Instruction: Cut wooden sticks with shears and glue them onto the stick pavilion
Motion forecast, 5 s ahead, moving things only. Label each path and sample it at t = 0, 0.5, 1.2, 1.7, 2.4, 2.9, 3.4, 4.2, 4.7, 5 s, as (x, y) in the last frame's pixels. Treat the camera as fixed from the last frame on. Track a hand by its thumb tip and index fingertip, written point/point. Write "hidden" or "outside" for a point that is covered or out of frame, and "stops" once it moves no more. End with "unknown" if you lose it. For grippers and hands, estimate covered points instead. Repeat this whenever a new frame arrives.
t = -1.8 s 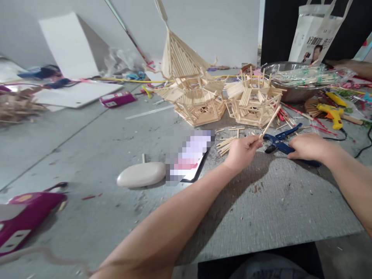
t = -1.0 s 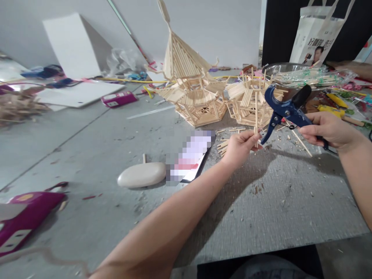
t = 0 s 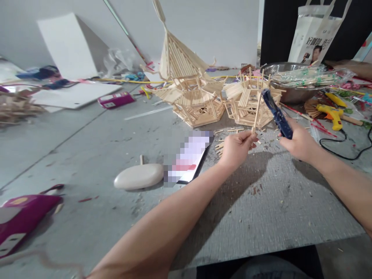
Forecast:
blue shears: (280, 118) (270, 127) (264, 134) (264, 134) (265, 135) (264, 137) (264, 138) (264, 139) (267, 137) (266, 135)
wooden stick: (257, 115) (253, 111) (260, 115) (262, 116) (261, 118) (260, 120) (260, 121) (260, 123) (260, 119) (261, 117)
left hand: (257, 136)/(259, 142) (246, 130)/(248, 137) (247, 134)/(249, 138) (249, 134)/(248, 140) (250, 136)/(249, 140) (250, 139)/(250, 145) (251, 139)/(250, 148) (251, 140)/(250, 150) (252, 138)/(251, 147) (251, 135)/(250, 145)
right hand: (280, 139)/(274, 125) (279, 142)/(274, 124) (276, 147)/(271, 130) (275, 147)/(271, 135) (275, 147)/(275, 140) (272, 147)/(276, 143) (267, 149)/(275, 146) (268, 150)/(275, 148) (275, 150)/(271, 143) (276, 148)/(272, 142)

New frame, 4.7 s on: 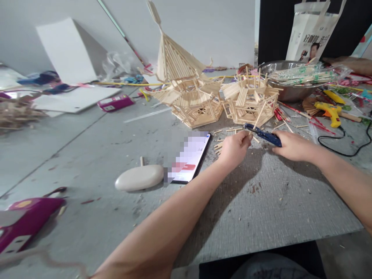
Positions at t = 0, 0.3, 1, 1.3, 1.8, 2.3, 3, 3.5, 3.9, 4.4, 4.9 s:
blue shears: (265, 136) (264, 133) (265, 134) (268, 130) (266, 133) (265, 135) (269, 124) (282, 115) (277, 121) stops
wooden stick: (258, 118) (258, 116) hidden hidden hidden hidden hidden hidden (271, 139) (272, 136) (272, 135)
left hand: (250, 137)/(249, 146) (249, 134)/(248, 144) (250, 138)/(248, 143) (249, 142)/(247, 145) (236, 132)/(238, 133) (225, 120)/(224, 114) (231, 117)/(234, 118) (263, 137)/(271, 139) (261, 137)/(274, 139) (245, 146)/(244, 150) (265, 145)/(263, 148)
right hand: (274, 148)/(270, 141) (274, 146)/(270, 140) (271, 145)/(275, 145) (273, 142)/(277, 137) (272, 143)/(275, 138) (270, 144)/(274, 139) (273, 138)/(275, 134) (267, 139)/(269, 134) (263, 141)/(269, 138) (268, 137)/(270, 129) (267, 140)/(266, 132)

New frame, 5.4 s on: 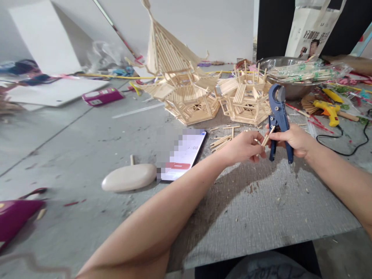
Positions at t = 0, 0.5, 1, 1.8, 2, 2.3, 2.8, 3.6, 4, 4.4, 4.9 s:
blue shears: (280, 119) (271, 121) (270, 120) (270, 121) (269, 122) (269, 122) (272, 120) (263, 129) stops
wooden stick: (269, 135) (267, 141) (264, 145) (265, 144) (264, 145) (264, 145) (264, 143) (251, 123) stops
left hand: (265, 150)/(267, 149) (266, 151)/(262, 156) (263, 150)/(259, 154) (264, 151)/(260, 157) (265, 151)/(259, 158) (265, 151)/(263, 157) (265, 150)/(262, 156) (250, 130)/(249, 138) (249, 130)/(249, 137) stops
right hand: (268, 137)/(268, 129) (265, 144)/(267, 139) (268, 140)/(270, 137) (269, 137)/(268, 134) (268, 138)/(268, 135) (268, 138)/(267, 135) (269, 135)/(271, 133) (273, 141)/(269, 126) (273, 141)/(270, 130) (273, 142)/(273, 132) (272, 142)/(274, 136)

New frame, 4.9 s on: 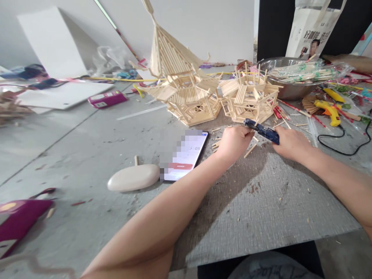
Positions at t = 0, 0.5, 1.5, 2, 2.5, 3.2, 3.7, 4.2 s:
blue shears: (264, 132) (264, 133) (269, 128) (269, 128) (269, 130) (272, 140) (277, 144) (277, 144)
left hand: (251, 133)/(251, 139) (252, 135)/(251, 143) (250, 142)/(244, 149) (251, 147)/(246, 153) (251, 149)/(251, 151) (253, 137)/(252, 144) (260, 147)/(260, 149) (260, 148)/(258, 152)
right hand: (273, 142)/(275, 136) (273, 142)/(274, 139) (278, 137)/(278, 127) (278, 138)/(277, 129) (277, 138)/(278, 130) (266, 148)/(277, 132) (292, 125)/(294, 124) (296, 131)/(298, 133)

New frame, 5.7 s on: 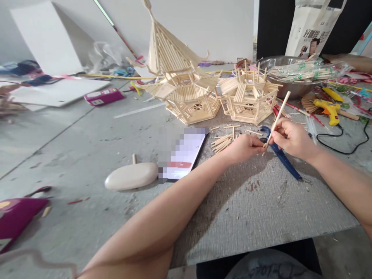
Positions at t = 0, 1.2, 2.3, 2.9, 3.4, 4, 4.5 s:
blue shears: (278, 150) (278, 150) (278, 150) (278, 150) (278, 150) (280, 147) (279, 136)
long wooden stick: (277, 121) (273, 118) (274, 122) (279, 117) (284, 113) (247, 82) (240, 80)
left hand: (266, 150)/(260, 157) (264, 151)/(260, 157) (265, 152)/(259, 160) (265, 150)/(263, 157) (266, 148)/(265, 155) (247, 123)/(248, 131) (243, 120)/(244, 128)
right hand: (271, 134)/(274, 134) (266, 141)/(267, 145) (263, 146)/(263, 149) (264, 144)/(266, 147) (263, 143)/(265, 143) (280, 156)/(284, 147) (283, 144)/(279, 139)

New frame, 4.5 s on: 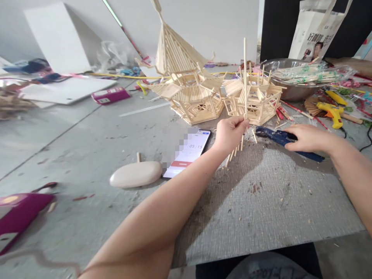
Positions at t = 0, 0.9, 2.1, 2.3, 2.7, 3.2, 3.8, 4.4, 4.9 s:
blue shears: (281, 138) (292, 105) (288, 121) (297, 116) (300, 114) (297, 116) (296, 118) (296, 118) (286, 121)
long wooden stick: (245, 82) (255, 96) (277, 110) (277, 110) (275, 116) (273, 120) (269, 116) (269, 115) (259, 91)
left hand: (247, 122)/(248, 129) (267, 136)/(265, 141) (265, 143)/(261, 151) (270, 145)/(268, 152) (268, 148)/(267, 151) (268, 149)/(264, 152) (266, 147)/(266, 152) (267, 147)/(269, 151) (254, 129)/(252, 139)
right hand: (285, 146)/(282, 141) (291, 114)/(281, 117) (278, 139)/(273, 132) (281, 133)/(278, 124) (284, 128)/(281, 115) (282, 130)/(283, 116) (282, 129)/(286, 118) (282, 129)/(284, 119) (277, 134)/(279, 116)

